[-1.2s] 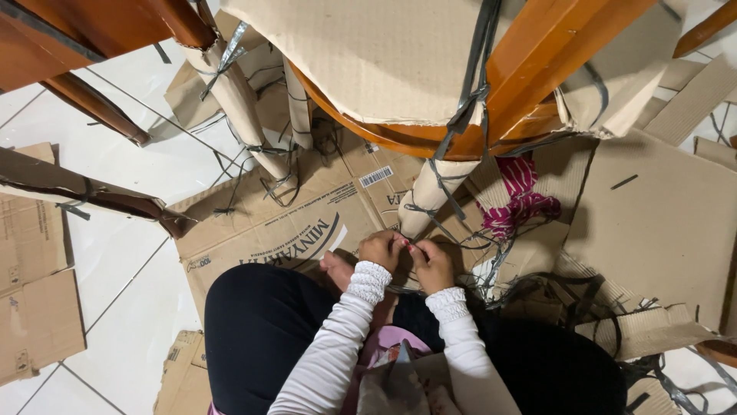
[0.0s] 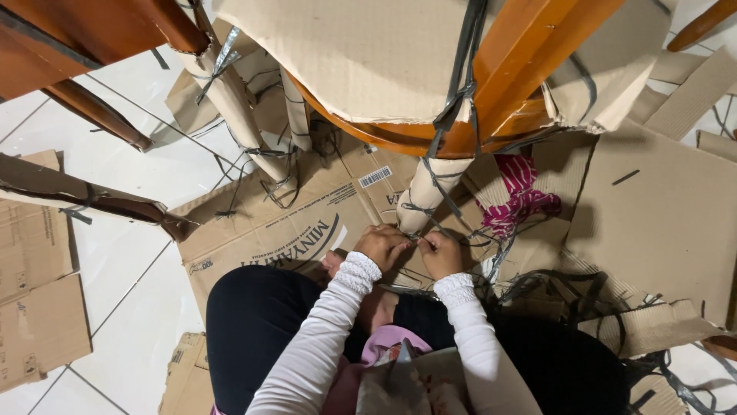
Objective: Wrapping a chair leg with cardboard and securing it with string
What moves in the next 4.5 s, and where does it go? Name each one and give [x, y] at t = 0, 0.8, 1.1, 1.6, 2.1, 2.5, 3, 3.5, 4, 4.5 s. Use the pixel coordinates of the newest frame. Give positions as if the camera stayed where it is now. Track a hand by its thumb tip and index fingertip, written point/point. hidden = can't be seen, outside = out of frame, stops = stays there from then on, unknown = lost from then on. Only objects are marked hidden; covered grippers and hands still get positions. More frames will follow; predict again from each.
left hand: [410, 246]/[409, 246] [402, 236]/[391, 236] [406, 241]/[392, 237] [410, 246]/[401, 235] [410, 244]/[398, 240] [413, 246]/[406, 241] stops
right hand: [420, 240]/[422, 240] [410, 248]/[407, 250] [415, 245]/[418, 245] [417, 240]/[418, 240] [416, 243]/[418, 239] [417, 243]/[419, 239] [415, 245]/[414, 234] [406, 243]/[413, 239] [406, 242]/[409, 240] [409, 244]/[406, 251]

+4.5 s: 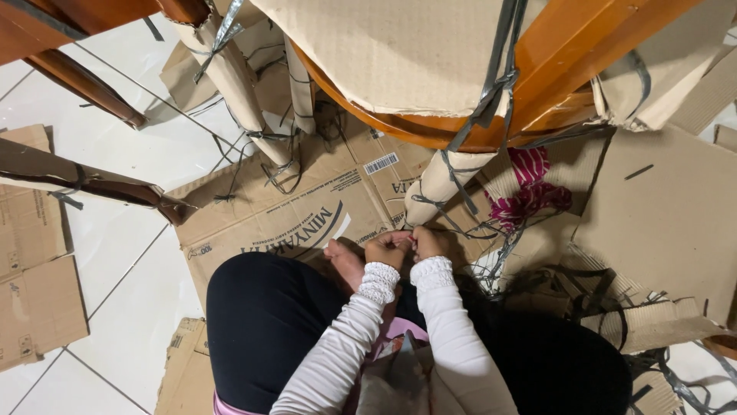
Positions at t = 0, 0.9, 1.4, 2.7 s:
left hand: [413, 238]/[410, 232] [409, 236]/[405, 233] [411, 239]/[409, 233] [401, 223]/[391, 218]
right hand: [414, 237]/[411, 243] [411, 237]/[416, 231] [412, 233]/[420, 230] [428, 236]/[426, 230]

